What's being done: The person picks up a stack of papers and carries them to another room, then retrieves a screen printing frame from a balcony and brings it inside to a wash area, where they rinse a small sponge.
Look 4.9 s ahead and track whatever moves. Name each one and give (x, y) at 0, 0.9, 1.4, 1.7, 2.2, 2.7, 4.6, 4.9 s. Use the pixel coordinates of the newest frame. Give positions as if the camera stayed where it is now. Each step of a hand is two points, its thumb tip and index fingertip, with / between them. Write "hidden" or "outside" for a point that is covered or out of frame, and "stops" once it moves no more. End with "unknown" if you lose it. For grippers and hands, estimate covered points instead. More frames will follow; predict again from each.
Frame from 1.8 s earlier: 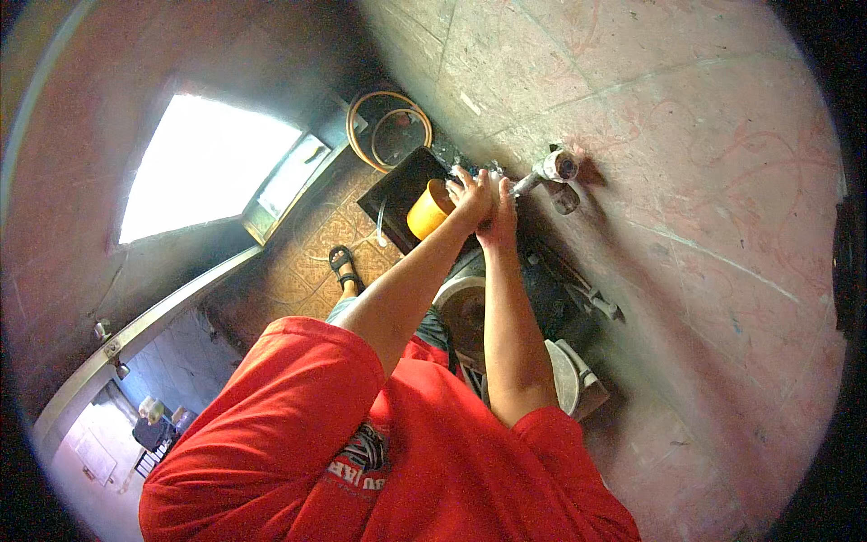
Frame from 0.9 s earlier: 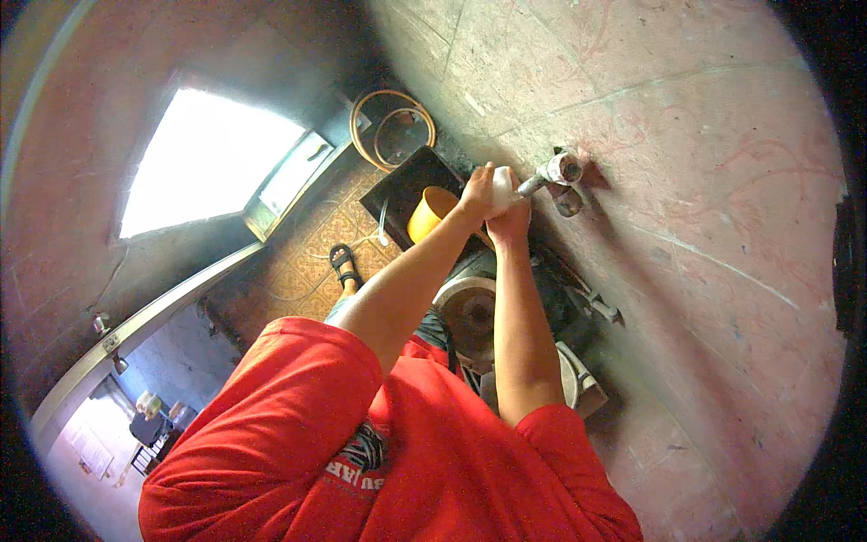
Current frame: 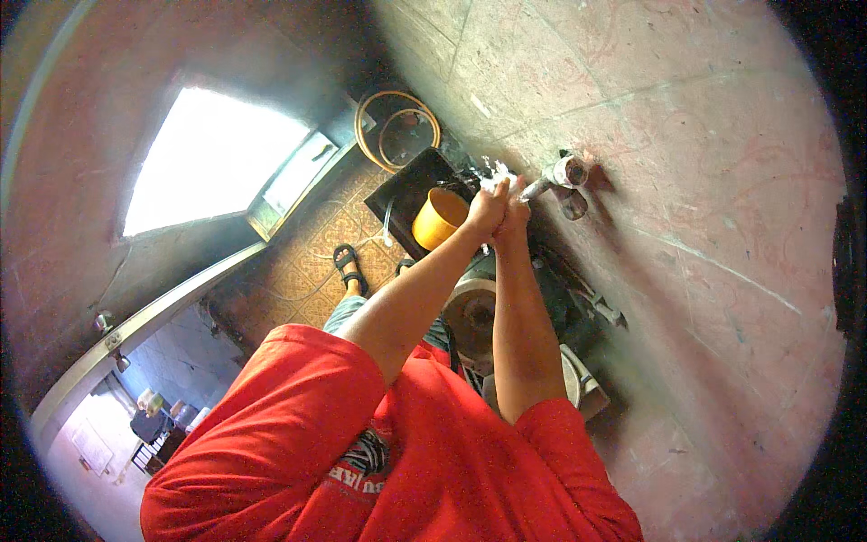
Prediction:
small white sponge: (500, 184) (515, 200) (488, 184) (507, 181) (507, 179) (501, 175) (229, 384) (235, 385)
left hand: (503, 184)/(498, 187) (507, 221)/(517, 190) (497, 183)/(498, 188) (498, 176)/(503, 181) (506, 176)/(519, 192) (504, 177)/(514, 187) (215, 384)/(223, 368) (220, 392)/(222, 378)
right hand: (493, 185)/(502, 179) (525, 193)/(513, 182) (493, 187)/(501, 187) (492, 183)/(498, 177) (505, 180)/(499, 181) (505, 180)/(496, 181) (347, 334)/(352, 313) (230, 384)/(225, 362)

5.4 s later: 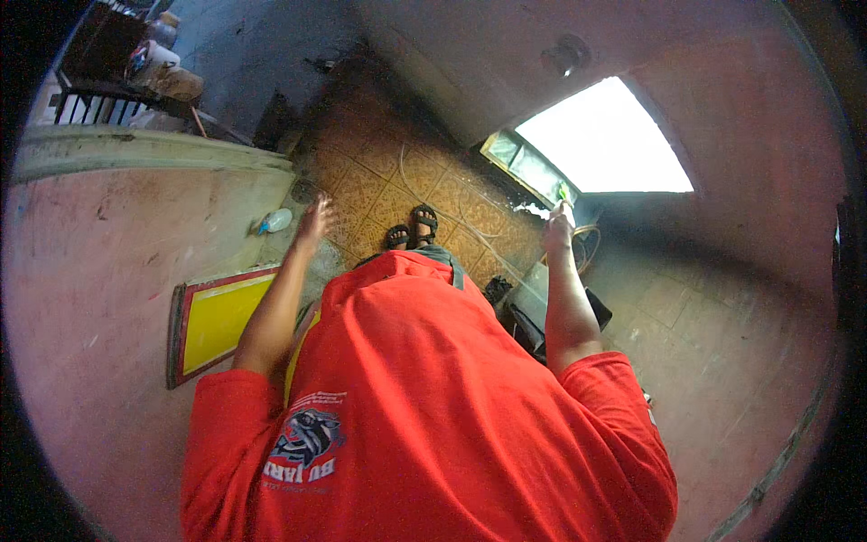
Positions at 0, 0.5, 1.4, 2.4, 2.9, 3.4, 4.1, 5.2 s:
small white sponge: (561, 210) (606, 233) (452, 118) outside outside hidden outside hidden
left hand: (319, 197)/(329, 202) (257, 313)/(273, 315) (263, 114)/(271, 106) outside outside unknown
right hand: (555, 204)/(551, 210) (605, 224)/(599, 230) (454, 122)/(462, 102) outside outside unknown

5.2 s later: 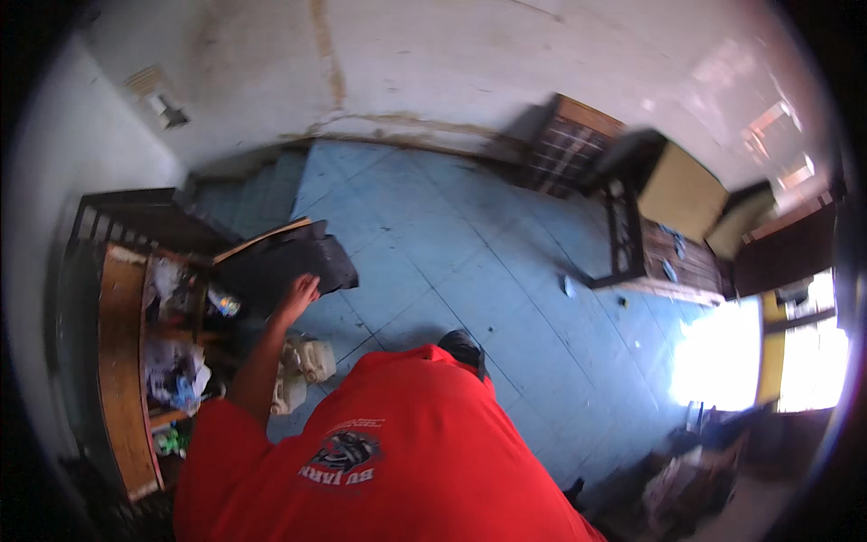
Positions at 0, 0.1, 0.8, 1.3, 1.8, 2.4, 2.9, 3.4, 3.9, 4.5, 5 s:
small white sponge: hidden hidden (515, 107) (400, 74) (301, 63) (197, 82) (188, 120) (173, 156) (164, 178) (155, 187) (181, 190)
left hand: (316, 288)/(314, 294) (327, 261)/(324, 271) (369, 244)/(373, 254) (295, 182)/(301, 189) (351, 216)/(356, 218) (194, 177)/(195, 184) (190, 114)/(183, 124) (176, 151)/(175, 159) (165, 175)/(165, 181) (157, 184)/(161, 184) (180, 196)/(177, 197)
right hand: (516, 433)/(519, 433) (529, 413)/(532, 414) (514, 110)/(519, 104) (456, 127)/(456, 129) (296, 66)/(294, 68) (195, 74)/(190, 87) (183, 120)/(184, 123) (172, 153)/(172, 154) (160, 176)/(160, 178) (165, 180)/(150, 190) (186, 171)/(178, 189)

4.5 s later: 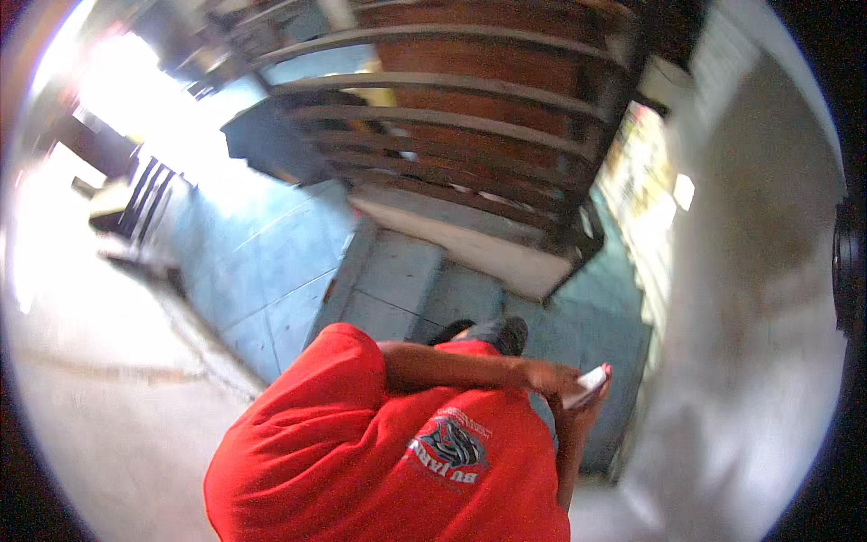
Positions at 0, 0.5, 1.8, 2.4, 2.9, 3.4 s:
small white sponge: (587, 386) (467, 320) (483, 289) (540, 344) (628, 366) (648, 283)
left hand: (580, 393)/(575, 401) (474, 306)/(496, 321) (488, 276)/(506, 293) (550, 309)/(557, 335) (643, 341)/(641, 371) (651, 290)/(644, 284)
right hand: (549, 396)/(602, 377) (447, 376)/(466, 314) (467, 340)/(475, 291) (524, 356)/(558, 319) (608, 373)/(653, 350) (654, 288)/(657, 277)

